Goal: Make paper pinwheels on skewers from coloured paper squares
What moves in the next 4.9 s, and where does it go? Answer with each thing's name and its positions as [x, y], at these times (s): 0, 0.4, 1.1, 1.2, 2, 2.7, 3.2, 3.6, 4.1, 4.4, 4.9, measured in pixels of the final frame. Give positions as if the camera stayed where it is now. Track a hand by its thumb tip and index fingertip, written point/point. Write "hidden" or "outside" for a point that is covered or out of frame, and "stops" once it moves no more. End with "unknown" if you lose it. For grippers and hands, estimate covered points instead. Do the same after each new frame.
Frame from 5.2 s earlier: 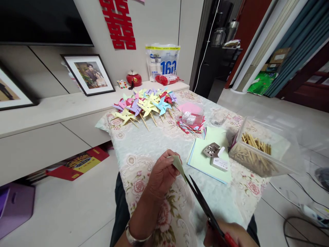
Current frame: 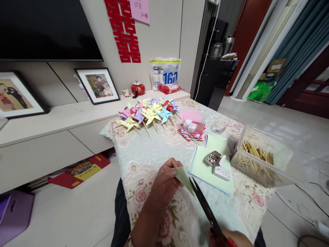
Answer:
light green paper square: [185, 179] [179, 192] [177, 223] [178, 223] [190, 174] [190, 178] [192, 181] [192, 181] [191, 182] [187, 183] [180, 178]
left hand: [178, 171]/[176, 171] [174, 182]/[172, 181] [172, 224]/[173, 216] [173, 221]/[173, 214] [189, 172]/[186, 173] [171, 182]/[177, 173] [194, 186]/[190, 171] [195, 188]/[191, 172] [192, 186]/[190, 174] [185, 183]/[183, 176] [178, 177]/[176, 173]

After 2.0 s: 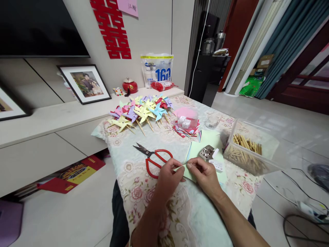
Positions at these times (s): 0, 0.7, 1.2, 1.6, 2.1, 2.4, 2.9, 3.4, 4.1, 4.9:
light green paper square: [185, 169] [185, 172] [187, 175] [187, 175] [186, 176] [182, 178] [175, 173] [175, 172] [174, 172] [179, 180]
left hand: [184, 167]/[182, 169] [167, 178]/[172, 168] [189, 180]/[185, 166] [189, 182]/[186, 167] [187, 180]/[185, 169] [180, 178]/[179, 171] [173, 173]/[172, 169] [176, 177]/[178, 174] [176, 176]/[177, 178] [177, 185]/[179, 180]
right hand: [189, 165]/[188, 167] [188, 166]/[188, 164] [188, 166]/[187, 167] [187, 166]/[187, 168] [187, 166]/[187, 170] [190, 165]/[183, 165] [180, 183]/[175, 168] [182, 176]/[177, 169] [183, 175]/[178, 170] [187, 170]/[186, 173]

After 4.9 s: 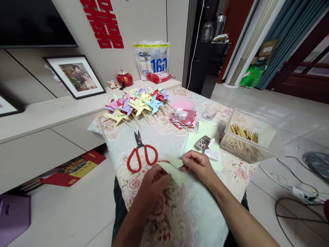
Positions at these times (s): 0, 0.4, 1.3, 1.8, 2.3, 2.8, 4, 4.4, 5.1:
light green paper square: [174, 169] [175, 169] [178, 167] [179, 169] [184, 162] [180, 158] [177, 155] [175, 150] [173, 150]
left hand: [172, 174]/[174, 169] [173, 173]/[176, 174] [172, 173]/[172, 177] [175, 172]/[172, 176] [185, 183]/[182, 163] [183, 160]/[179, 156] [182, 155]/[179, 149] [176, 148]/[173, 146] [177, 152]/[175, 149]
right hand: [182, 159]/[181, 163] [179, 171]/[174, 155] [179, 167]/[174, 158] [179, 170]/[173, 157] [185, 159]/[183, 146] [184, 158]/[183, 145] [195, 155]/[185, 144] [187, 155]/[185, 153] [182, 161]/[175, 161]

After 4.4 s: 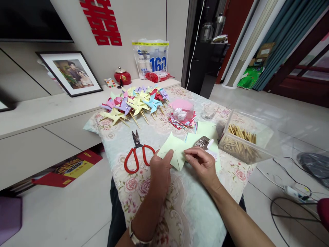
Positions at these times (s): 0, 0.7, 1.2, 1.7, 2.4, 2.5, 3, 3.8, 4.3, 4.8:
light green paper square: [174, 151] [172, 150] [172, 150] [173, 150] [176, 154] [177, 154] [178, 154] [177, 157] [179, 161] [182, 164]
left hand: [175, 149]/[172, 147] [176, 152]/[174, 149] [175, 153]/[173, 149] [176, 152]/[174, 148] [177, 156]/[175, 152] [177, 156]/[176, 152] [178, 156]/[177, 153] [177, 161]/[175, 154] [179, 165]/[176, 157] unknown
right hand: [187, 156]/[184, 154] [181, 162]/[174, 162] [180, 164]/[172, 165] [179, 164]/[176, 168] [181, 160]/[183, 164] [181, 160]/[183, 164] [182, 159]/[184, 163] [186, 155]/[187, 152] [187, 156]/[185, 142] [185, 158]/[184, 145]

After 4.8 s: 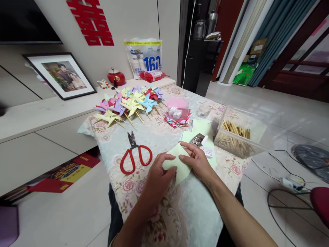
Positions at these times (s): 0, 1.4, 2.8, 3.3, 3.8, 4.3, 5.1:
light green paper square: [177, 162] [176, 162] [166, 154] [168, 155] [169, 156] stops
right hand: [179, 156]/[179, 144] [176, 162]/[176, 145] [178, 161]/[177, 147] [176, 167]/[171, 161] [176, 162]/[179, 166] stops

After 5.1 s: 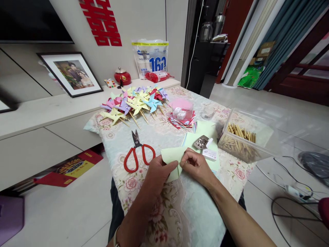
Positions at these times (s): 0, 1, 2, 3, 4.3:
light green paper square: [174, 159] [173, 159] [177, 168] [180, 159] [168, 159]
left hand: [180, 162]/[179, 156] [177, 162]/[177, 158] [175, 171]/[180, 171] [183, 161]/[182, 156] [173, 159]/[172, 157]
right hand: [180, 163]/[183, 167] [181, 160]/[184, 163] [178, 170]/[175, 147] [182, 160]/[182, 141] [178, 167]/[175, 166]

